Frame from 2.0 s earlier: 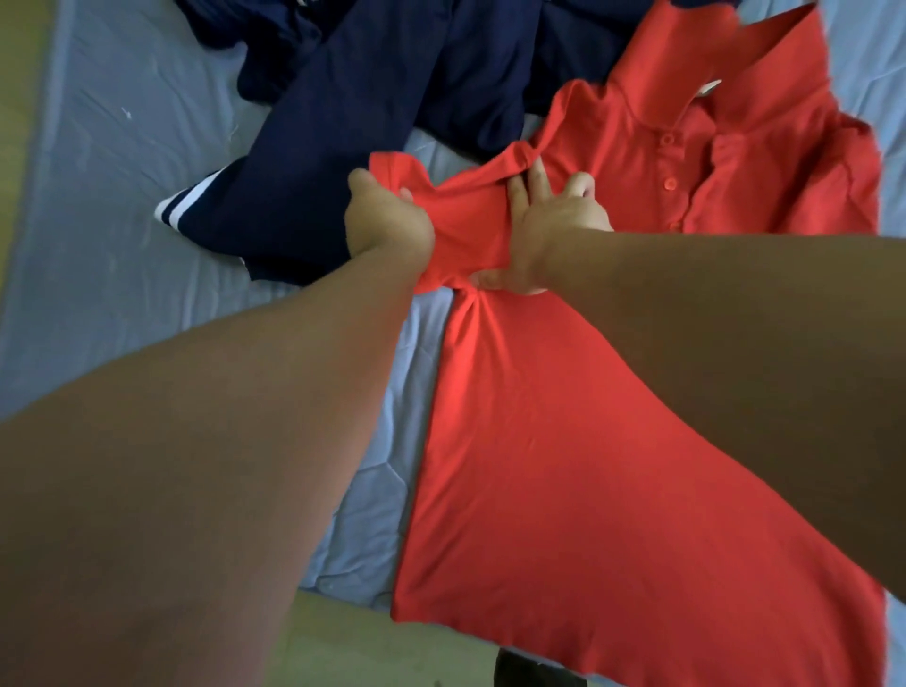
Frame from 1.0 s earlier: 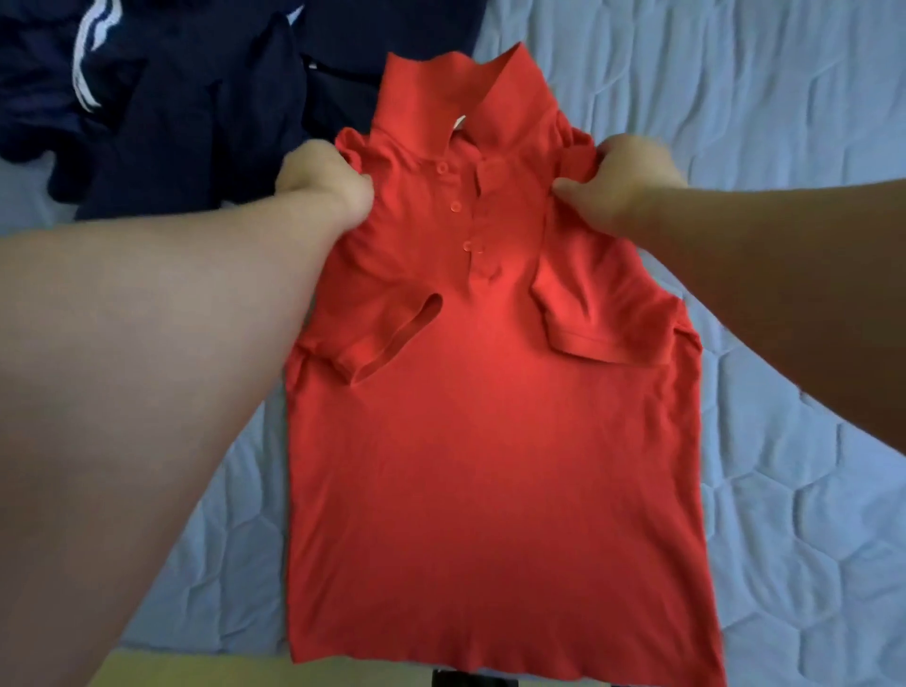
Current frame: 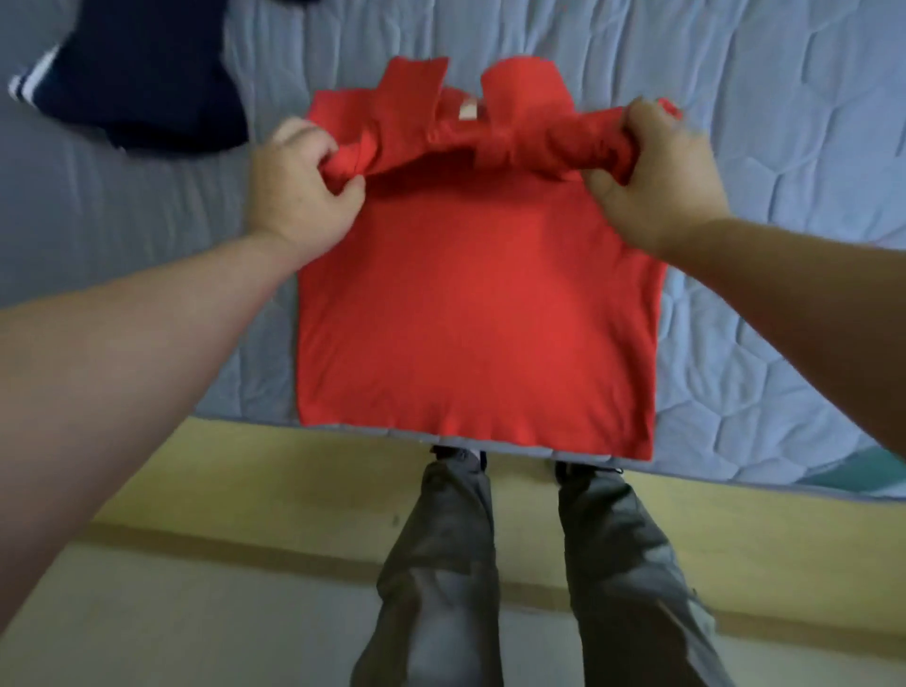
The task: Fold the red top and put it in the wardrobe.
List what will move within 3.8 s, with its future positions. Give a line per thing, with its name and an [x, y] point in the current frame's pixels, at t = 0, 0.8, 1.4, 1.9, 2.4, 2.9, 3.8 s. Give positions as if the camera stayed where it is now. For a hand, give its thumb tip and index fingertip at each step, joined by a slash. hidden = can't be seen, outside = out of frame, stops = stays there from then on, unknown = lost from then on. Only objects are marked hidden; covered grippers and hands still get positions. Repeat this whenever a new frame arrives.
red polo shirt: [478, 262] [481, 310] [486, 316] [483, 311] [480, 272] [474, 258] [470, 331]
left hand: [352, 176]/[333, 172] [339, 387]/[345, 338] [395, 302]/[395, 282] [363, 212]/[353, 213] [346, 151]/[335, 133] [321, 159]/[302, 135] [331, 306]/[317, 282]
right hand: [597, 166]/[616, 149] [573, 391]/[545, 342] [566, 339]/[561, 300] [601, 204]/[605, 188] [621, 146]/[626, 143] [630, 189]/[654, 148] [604, 316]/[624, 306]

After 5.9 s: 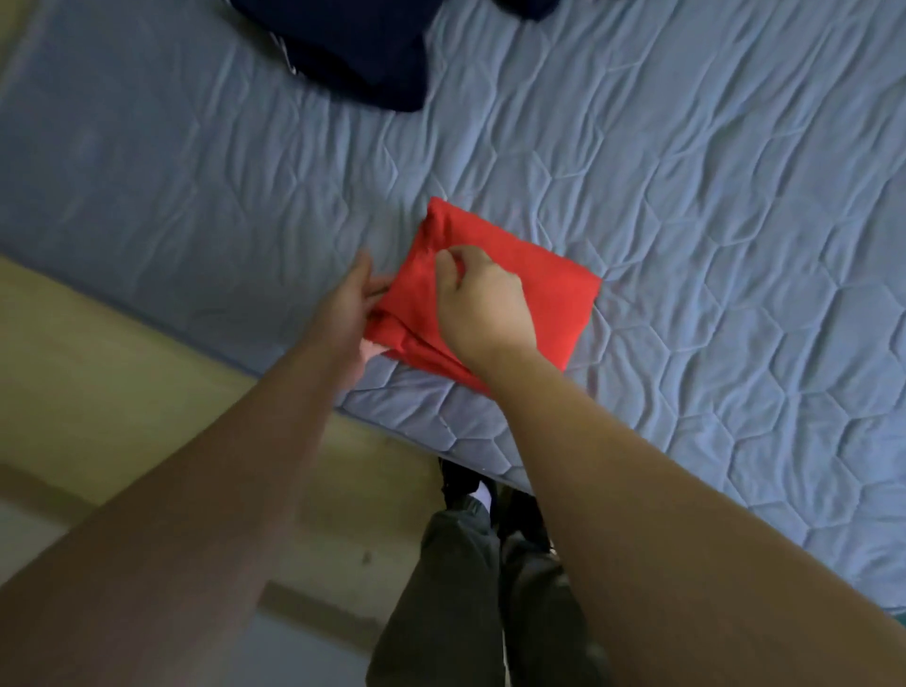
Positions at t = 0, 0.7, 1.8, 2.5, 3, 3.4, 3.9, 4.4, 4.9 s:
red polo shirt: [488, 290] [461, 318] hidden hidden hidden hidden hidden hidden hidden
left hand: [385, 249]/[413, 284] [373, 296]/[381, 308] unknown
right hand: [448, 250]/[450, 254] [593, 216]/[600, 273] unknown

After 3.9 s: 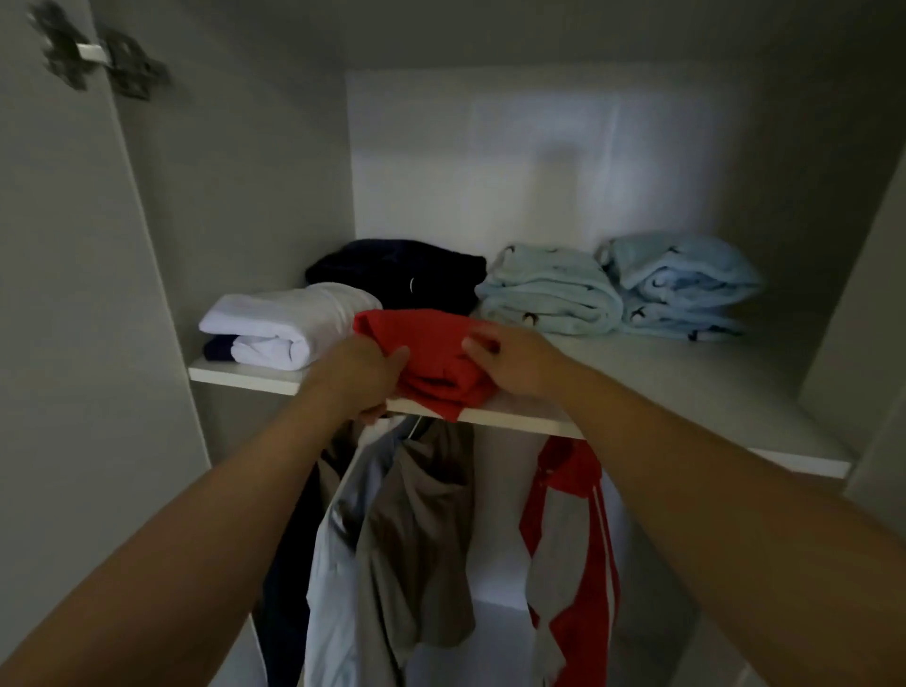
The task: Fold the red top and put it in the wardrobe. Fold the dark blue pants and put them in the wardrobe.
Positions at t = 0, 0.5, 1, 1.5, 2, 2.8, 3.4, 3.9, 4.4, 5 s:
red polo shirt: [432, 357] [428, 349] [411, 340] [411, 338] [418, 343] hidden hidden hidden hidden hidden
left hand: [402, 344]/[387, 384] [409, 338]/[410, 322] [390, 338]/[401, 323] [394, 333]/[403, 324] [552, 383]/[557, 394] unknown
right hand: [461, 339]/[463, 349] [416, 372]/[433, 364] [411, 368]/[417, 345] [435, 334]/[426, 331] [615, 423]/[606, 442] unknown

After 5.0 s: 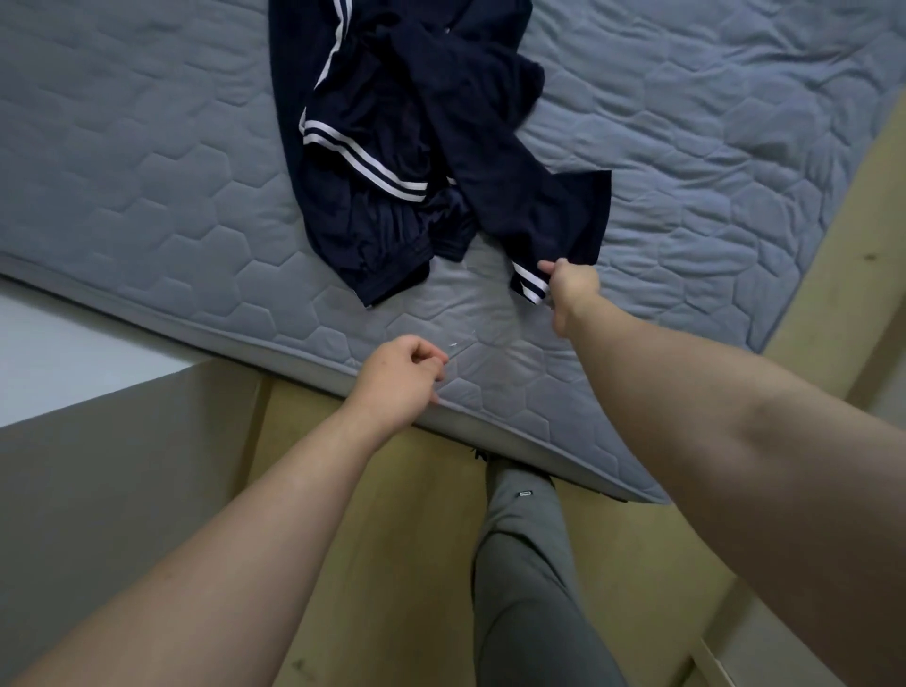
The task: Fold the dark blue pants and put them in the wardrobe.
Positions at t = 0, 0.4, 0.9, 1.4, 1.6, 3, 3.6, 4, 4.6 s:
dark blue pants with white stripes: [446, 120] [428, 136] [390, 275] [287, 399] [228, 409] [736, 491] outside hidden hidden
left hand: [434, 354]/[447, 361] [387, 325]/[404, 332] [208, 337]/[365, 422] unknown
right hand: [558, 263]/[535, 263] [490, 256]/[467, 235] [406, 635]/outside outside outside unknown

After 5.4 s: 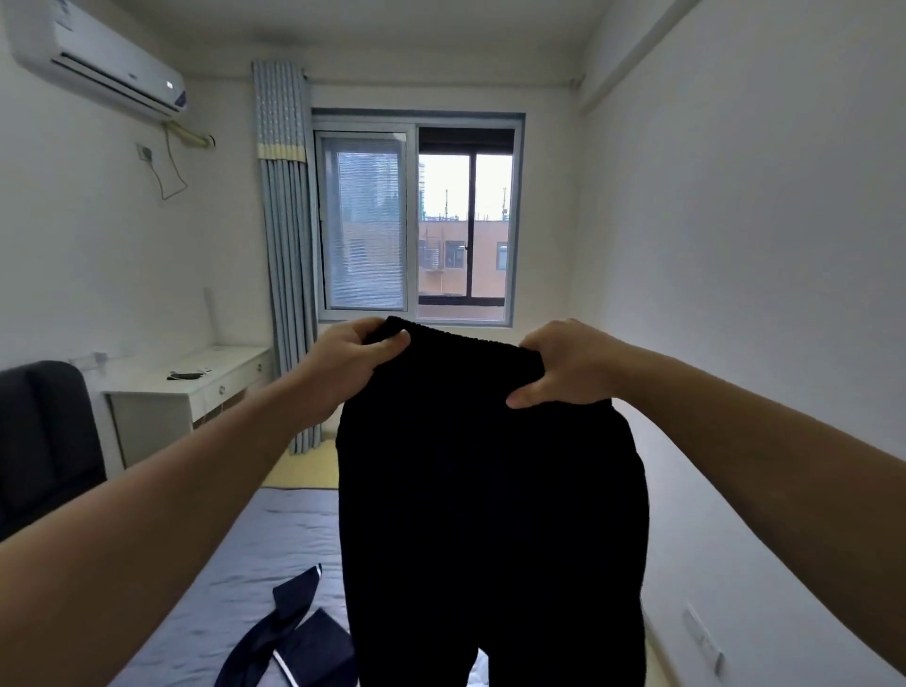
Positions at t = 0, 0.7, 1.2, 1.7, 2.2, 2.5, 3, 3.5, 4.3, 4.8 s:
dark blue pants with white stripes: [488, 517] [408, 548] [405, 557] [469, 543] [486, 546] [488, 550] [509, 549] [542, 502] [511, 445] [516, 372]
left hand: [405, 338]/[416, 336] [436, 361]/[445, 363] [388, 400]/[394, 397] [432, 445]/[444, 432] [486, 390]/[476, 393] [496, 416]/[475, 394] [482, 382]/[469, 380] [492, 364]/[491, 365] [497, 368]/[491, 362] [484, 326]/[481, 316]
right hand: [502, 393]/[523, 378] [469, 468]/[458, 445] [472, 442]/[454, 424] [492, 400]/[467, 386] [559, 410]/[549, 398] [568, 443]/[569, 425] [541, 409]/[524, 373] [533, 375]/[524, 372] [517, 366]/[514, 366] [504, 323]/[502, 323]

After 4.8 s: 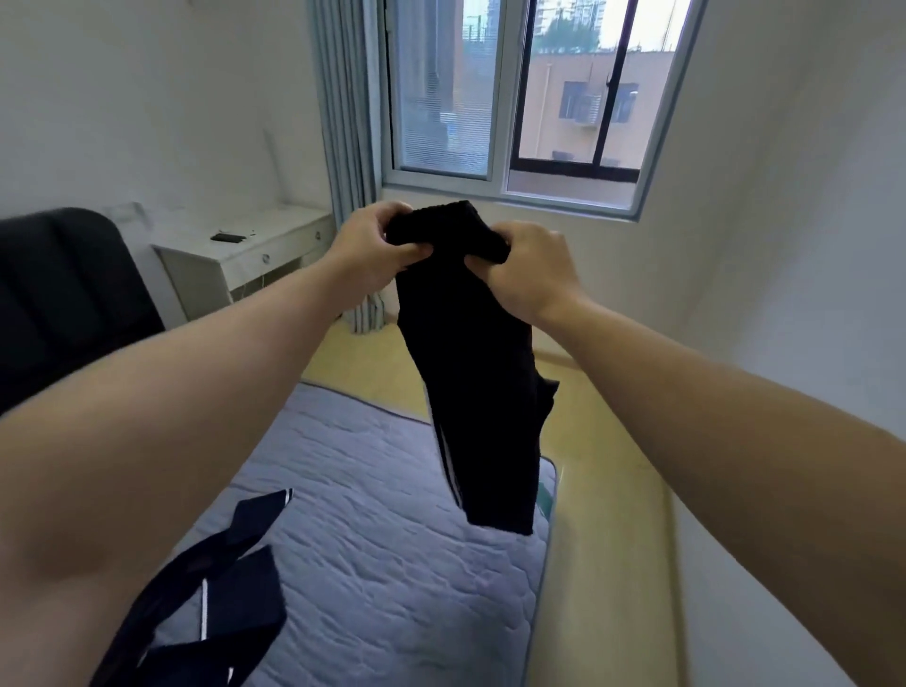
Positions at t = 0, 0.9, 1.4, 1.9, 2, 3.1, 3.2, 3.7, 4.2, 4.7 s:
dark blue pants with white stripes: [478, 382] outside outside outside outside outside outside outside outside outside
left hand: [428, 254]/[424, 227] outside outside outside outside unknown
right hand: [473, 254]/[472, 253] outside outside outside outside outside unknown

